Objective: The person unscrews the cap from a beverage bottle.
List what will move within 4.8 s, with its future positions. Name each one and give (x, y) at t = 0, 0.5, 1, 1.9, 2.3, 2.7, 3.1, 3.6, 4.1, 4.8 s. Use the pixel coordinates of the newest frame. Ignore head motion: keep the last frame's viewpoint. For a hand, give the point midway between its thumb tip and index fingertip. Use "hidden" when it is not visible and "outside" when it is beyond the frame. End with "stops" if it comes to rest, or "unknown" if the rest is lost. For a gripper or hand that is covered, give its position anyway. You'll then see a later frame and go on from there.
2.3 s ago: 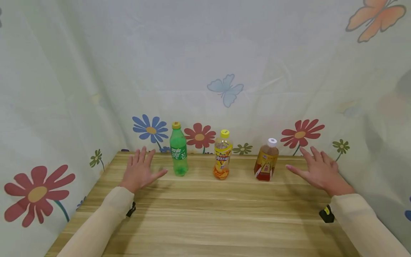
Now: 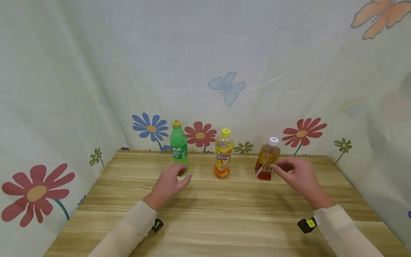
left hand: (194, 173) (203, 170) (208, 168) (219, 159) (223, 154) (223, 153) (226, 151) (227, 151) (227, 151) (230, 151)
right hand: (274, 166) (263, 161) (253, 154) (244, 143) (239, 139) (237, 135) (232, 133) (228, 131) stops

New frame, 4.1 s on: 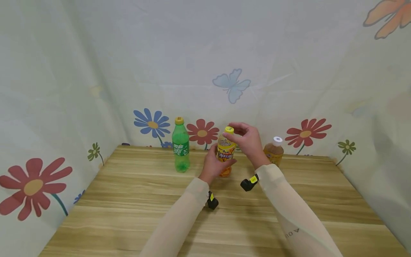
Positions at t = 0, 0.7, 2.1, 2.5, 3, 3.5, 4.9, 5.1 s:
yellow-labeled iced tea bottle: (226, 152) (226, 152) (228, 155) (229, 160) (229, 167) (229, 174) (231, 184) (231, 185)
yellow iced tea bottle cap: (229, 130) (229, 130) (232, 133) (232, 135) (233, 141) (232, 146) (235, 156) (235, 157)
left hand: (230, 150) (233, 150) (237, 154) (238, 159) (238, 169) (239, 176) (242, 187) (241, 188)
right hand: (229, 129) (228, 129) (231, 132) (231, 136) (231, 142) (230, 147) (233, 156) (233, 157)

